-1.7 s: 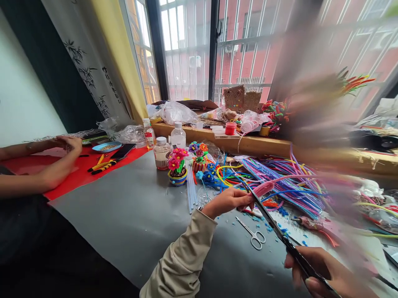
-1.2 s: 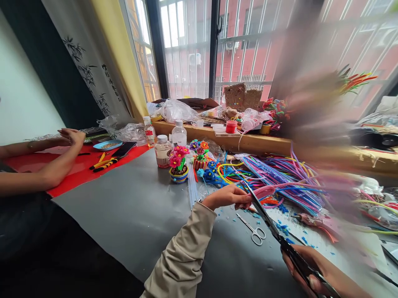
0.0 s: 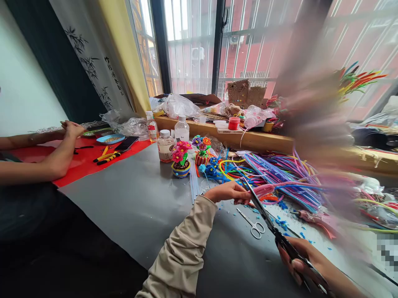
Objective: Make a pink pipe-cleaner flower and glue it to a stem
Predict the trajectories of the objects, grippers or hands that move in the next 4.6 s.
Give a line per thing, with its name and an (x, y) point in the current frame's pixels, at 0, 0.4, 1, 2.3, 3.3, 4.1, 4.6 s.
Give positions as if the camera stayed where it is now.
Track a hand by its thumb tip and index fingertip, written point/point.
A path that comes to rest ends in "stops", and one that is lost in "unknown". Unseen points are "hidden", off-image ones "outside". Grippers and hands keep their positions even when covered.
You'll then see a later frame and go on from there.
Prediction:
pink pipe-cleaner bunch: (262, 190) (262, 189) (262, 190) (262, 192) (259, 192) (253, 199) (253, 198)
right hand: (293, 262)/(291, 266) (287, 260)/(291, 262) (285, 262)/(283, 259) (287, 261)/(288, 262) (286, 260)/(289, 259) (285, 260)/(294, 262) (311, 280)/(285, 262)

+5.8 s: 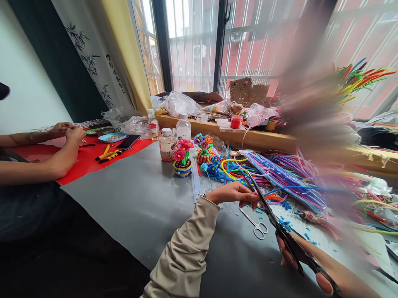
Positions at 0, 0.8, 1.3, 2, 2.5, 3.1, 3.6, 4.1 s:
right hand: (324, 282)/(283, 254) (338, 292)/(281, 253) (321, 281)/(283, 259) (306, 272)/(301, 271) (301, 268)/(301, 268) (312, 269)/(290, 261) (298, 261)/(292, 261) (296, 260)/(294, 262)

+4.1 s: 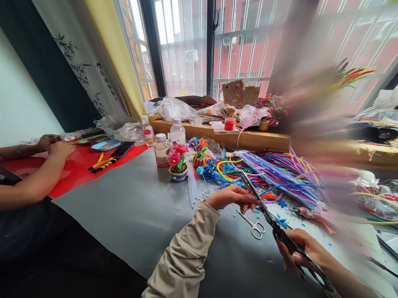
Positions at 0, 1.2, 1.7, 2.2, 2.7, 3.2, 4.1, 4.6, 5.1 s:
left hand: (257, 199)/(254, 209) (253, 196)/(243, 208) (255, 201)/(250, 211) (257, 198)/(255, 208) (256, 196)/(256, 207) (257, 196)/(255, 209) stops

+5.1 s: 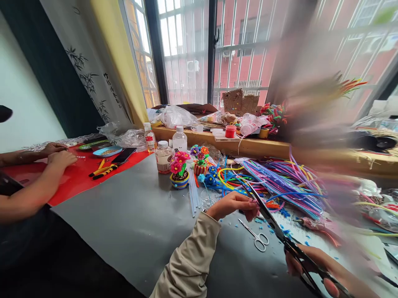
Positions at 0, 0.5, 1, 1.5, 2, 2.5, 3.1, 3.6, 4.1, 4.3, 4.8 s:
large black scissors: (287, 243) (288, 244) (290, 245) (287, 247) (291, 239) (299, 234) (301, 237) (295, 237) (308, 218) (297, 195) (269, 173)
pink pipe-cleaner bunch: (254, 202) (255, 204) (254, 203) (253, 203) (255, 202) (253, 201) (255, 195) (258, 197) (256, 195) (251, 188) (250, 181)
left hand: (258, 204)/(255, 217) (258, 206)/(256, 216) (256, 205)/(253, 216) (256, 205)/(254, 215) (259, 204)/(257, 216) (255, 201)/(255, 208) (260, 207)/(261, 186) (262, 198)/(266, 196) (251, 193)/(264, 187) (249, 190)/(259, 179) (250, 191)/(259, 181)
right hand: (331, 287)/(291, 266) (318, 285)/(304, 281) (330, 297)/(296, 276) (318, 288)/(306, 283) (314, 271)/(306, 276) (324, 265)/(312, 273) (327, 267)/(312, 275) outside/(293, 266) (308, 240)/(297, 230) (291, 204)/(288, 202) (269, 179)/(272, 179)

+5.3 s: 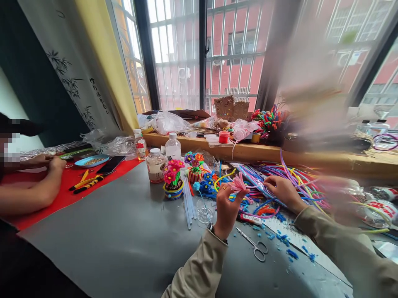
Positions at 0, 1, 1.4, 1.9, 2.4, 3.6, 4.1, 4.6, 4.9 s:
small silver scissors: (255, 247) (255, 247) (255, 247) (262, 253) (274, 256) (284, 236) (285, 236) (285, 230) (285, 229)
pink pipe-cleaner bunch: (239, 185) (254, 199) (244, 196) (247, 196) (247, 190) (261, 199) stops
left hand: (246, 190)/(244, 192) (258, 202)/(261, 204) (252, 197)/(252, 200) (251, 196)/(256, 201) (251, 199)/(250, 202) (256, 208)/(254, 204) stops
right hand: (265, 183)/(265, 186) (256, 217)/(254, 226) (260, 236)/(264, 244) (275, 260)/(273, 263) (288, 259)/(285, 261) (276, 241)/(279, 241) (276, 239)/(285, 246) (277, 236)/(289, 245) (277, 235)/(290, 245)

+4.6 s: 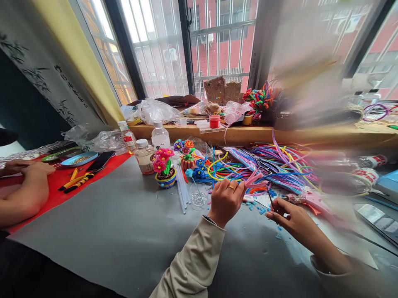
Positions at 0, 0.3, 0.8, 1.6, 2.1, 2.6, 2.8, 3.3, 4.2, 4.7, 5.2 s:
small silver scissors: (272, 204) (273, 204) (273, 202) (269, 200) (263, 199) (264, 200) (270, 195) (291, 191) (285, 195) (284, 196) (290, 195)
pink pipe-cleaner bunch: (251, 180) (251, 181) (252, 182) (251, 182) (247, 182) (247, 181) (247, 180) (255, 187) (253, 183) (261, 196) (252, 182)
left hand: (245, 189)/(244, 185) (246, 190)/(245, 185) (246, 190)/(245, 187) (246, 190)/(244, 189) (242, 189)/(240, 190) (242, 189)/(241, 190) (242, 188)/(241, 188) (249, 193)/(249, 190) (253, 193)/(252, 195) (259, 205)/(258, 204) (247, 189)/(246, 189)
right hand: (265, 211)/(276, 218) (265, 211)/(277, 218) (267, 207)/(279, 219) (265, 205)/(261, 214) (260, 203)/(261, 218) (261, 202)/(262, 218) (265, 199)/(265, 216) (279, 195)/(276, 199) (278, 196)/(275, 194) (275, 199)/(272, 194) (281, 201)/(281, 217)

